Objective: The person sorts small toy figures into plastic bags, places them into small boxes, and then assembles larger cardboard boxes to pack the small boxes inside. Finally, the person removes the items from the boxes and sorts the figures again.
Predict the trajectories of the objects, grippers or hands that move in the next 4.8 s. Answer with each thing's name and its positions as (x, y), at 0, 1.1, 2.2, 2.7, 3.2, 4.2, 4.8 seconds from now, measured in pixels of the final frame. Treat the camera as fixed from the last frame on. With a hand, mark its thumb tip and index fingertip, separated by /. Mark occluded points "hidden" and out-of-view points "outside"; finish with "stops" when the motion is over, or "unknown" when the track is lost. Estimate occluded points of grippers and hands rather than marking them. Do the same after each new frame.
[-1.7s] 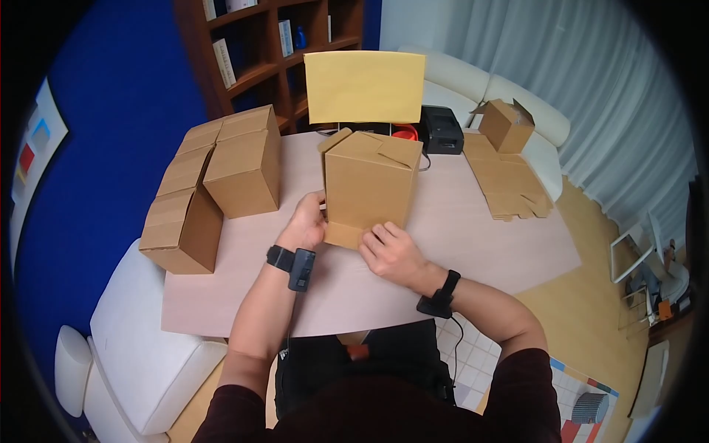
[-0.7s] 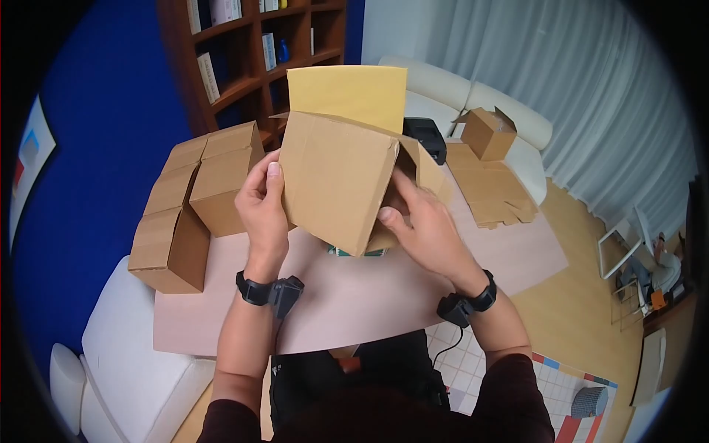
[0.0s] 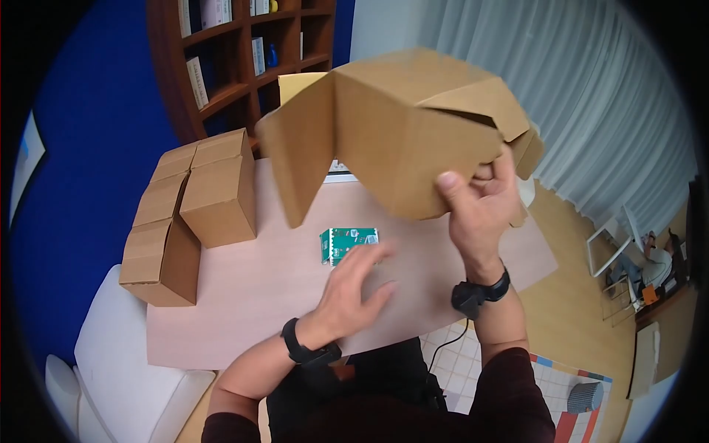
brown cardboard box: (404, 138) (500, 179) (481, 192) stops
brown cardboard box: (218, 203) (218, 203) (218, 203) (219, 202) (269, 215) (306, 212) (293, 186)
green toy packet: (349, 244) (349, 244) (349, 244) (341, 237) (371, 204) stops
left hand: (383, 279)/(388, 252) (433, 192)/(412, 162) (247, 267)/(244, 254) (221, 207)/(210, 192) (235, 215)/(213, 196) (296, 232)/(271, 188) (252, 227)/(253, 223)
right hand: (443, 174)/(463, 139) (527, 206)/(525, 195) (479, 213)/(482, 210) (353, 252)/(339, 226) (306, 209)/(305, 192) (327, 213)/(349, 188) (349, 219)/(346, 211)

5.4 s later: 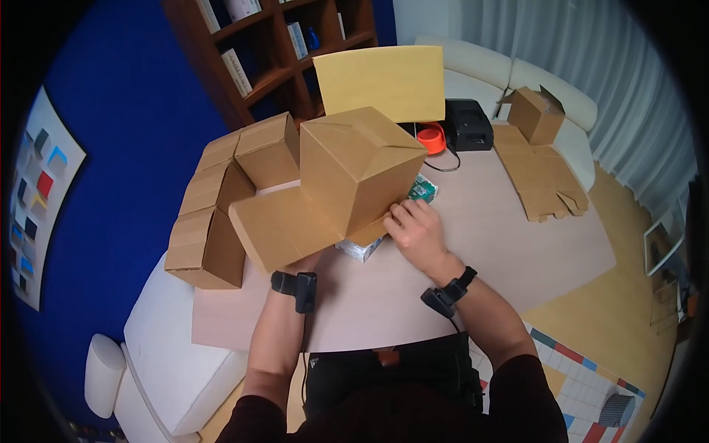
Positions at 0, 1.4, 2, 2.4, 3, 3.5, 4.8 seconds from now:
brown cardboard box: (352, 177) (355, 218) (391, 229) (401, 202) (447, 215) (576, 143) (539, 176)
left hand: (312, 207)/(315, 194) (275, 219)/(281, 195) (326, 313)/(315, 302) (360, 312)/(374, 247) (380, 251)/(381, 222) (455, 240)/(438, 199) (258, 256)/(252, 240)
right hand: (394, 225)/(392, 220) (414, 259)/(420, 209) (467, 216)/(487, 175) (440, 274)/(476, 246) (497, 258)/(486, 239) (584, 172)/(580, 164) (471, 195)/(471, 188)

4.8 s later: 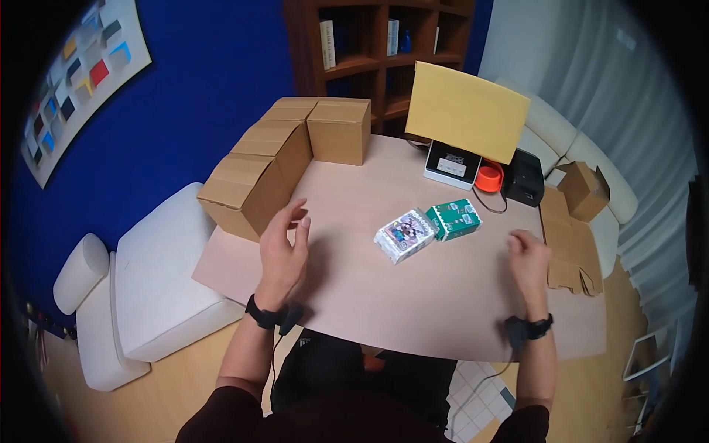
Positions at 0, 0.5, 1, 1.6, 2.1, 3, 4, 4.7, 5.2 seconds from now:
brown cardboard box: (243, 196) (246, 196) (322, 227) (375, 216) (372, 215) (442, 203) (435, 261) (420, 247) (508, 203)
white and purple toy packet: (405, 235) (410, 230) (434, 226) stops
left hand: (307, 220)/(306, 203) (214, 186)/(201, 180) (293, 220)/(280, 204) (385, 250)/(394, 204) (327, 234)/(316, 207) (378, 194)/(393, 192) (372, 205)/(363, 170) (333, 213)/(301, 168) (365, 301)/(362, 275)
right hand: (512, 240)/(514, 234) (379, 255)/(377, 244) (373, 246)/(375, 228) (400, 237)/(406, 220) (408, 235)/(403, 227) (450, 264)/(449, 257) (443, 304)/(455, 281) (423, 296)/(447, 244) (446, 288)/(454, 269)

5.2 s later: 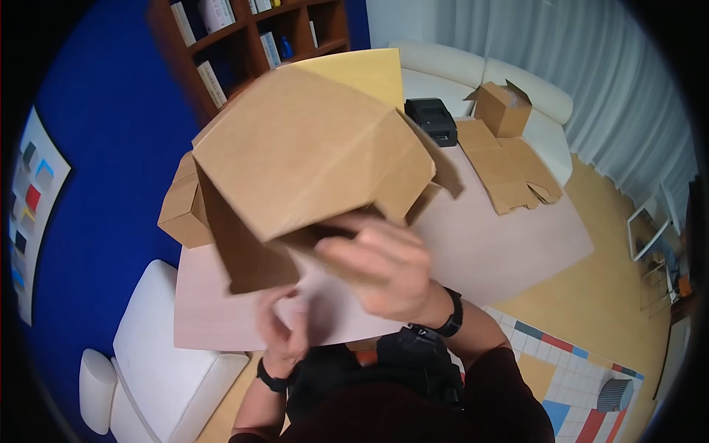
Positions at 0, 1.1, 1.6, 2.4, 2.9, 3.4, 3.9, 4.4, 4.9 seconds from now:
brown cardboard box: (316, 166) (469, 162) (516, 171) (507, 166) stops
brown cardboard box: (184, 213) (184, 213) (184, 213) (184, 213) (192, 212) (239, 237) (244, 234) (241, 248) (291, 218)
left hand: (296, 307)/(280, 284) (319, 193)/(329, 166) (270, 276)/(288, 266) (257, 275)/(263, 266) (165, 207)/(153, 211) (209, 239)/(204, 232) (244, 262)/(216, 231) (200, 280)/(204, 276) (256, 245)/(257, 235)
right hand: (338, 267)/(330, 248) (521, 199)/(522, 183) (529, 179)/(528, 174) (526, 183)/(532, 189) (385, 204)/(383, 196) (271, 229)/(263, 209) (261, 253)/(275, 199) (283, 238)/(278, 229) (329, 260)/(312, 253)

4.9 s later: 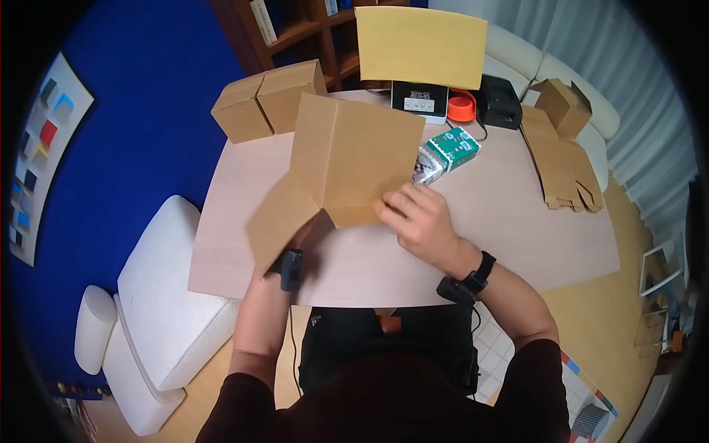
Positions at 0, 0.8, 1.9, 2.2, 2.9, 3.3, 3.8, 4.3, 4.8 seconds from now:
brown cardboard box: (352, 164) (366, 187) (421, 191) (416, 153) (422, 147) (446, 160) (587, 131) (572, 167) (567, 163)
white printed toy packet: hidden hidden hidden hidden hidden hidden (417, 157) (417, 157) (360, 162)
left hand: (305, 187)/(307, 176) (281, 161)/(303, 143) (295, 216)/(276, 184) (410, 273)/(414, 245) (287, 199)/(314, 165) (320, 183)/(344, 157) (495, 135)/(459, 97) (318, 218)/(319, 200) (343, 164)/(335, 151)
right hand: (397, 216)/(383, 205) (421, 277)/(401, 263) (507, 207)/(502, 192) (463, 275)/(465, 256) (475, 250)/(476, 219) (497, 238)/(503, 209) (609, 189)/(610, 175) (583, 186)/(579, 183) (586, 183)/(592, 180)

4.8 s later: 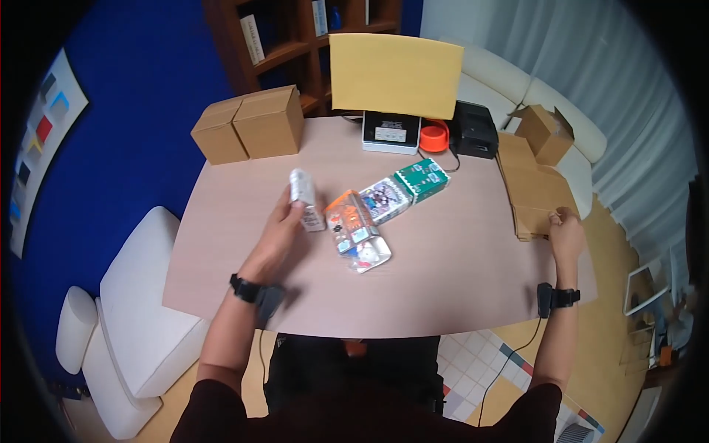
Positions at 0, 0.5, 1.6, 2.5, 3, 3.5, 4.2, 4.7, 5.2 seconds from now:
brown cardboard box: (269, 122) (269, 122) (258, 179) (258, 208) (257, 212) (259, 200) (271, 191) (289, 211) (317, 246)
white printed toy packet: (307, 200) (321, 184) (328, 171) stops
clear and orange toy bag: hidden hidden hidden hidden (245, 225) (253, 204) hidden hidden hidden
left hand: (299, 198)/(295, 184) (307, 181)/(313, 159) (262, 176)/(255, 153) (236, 216)/(222, 193) (224, 244)/(201, 220) (213, 244)/(227, 243) (231, 210)/(241, 204) (221, 202)/(245, 199) (217, 221)/(245, 205)
right hand: (556, 214)/(564, 211) (404, 232)/(399, 216) (412, 201)/(412, 196) (287, 206)/(283, 183) (275, 215)/(293, 195) (298, 239)/(294, 223) (297, 277)/(297, 269) (321, 322)/(306, 312) (370, 287)/(387, 277)

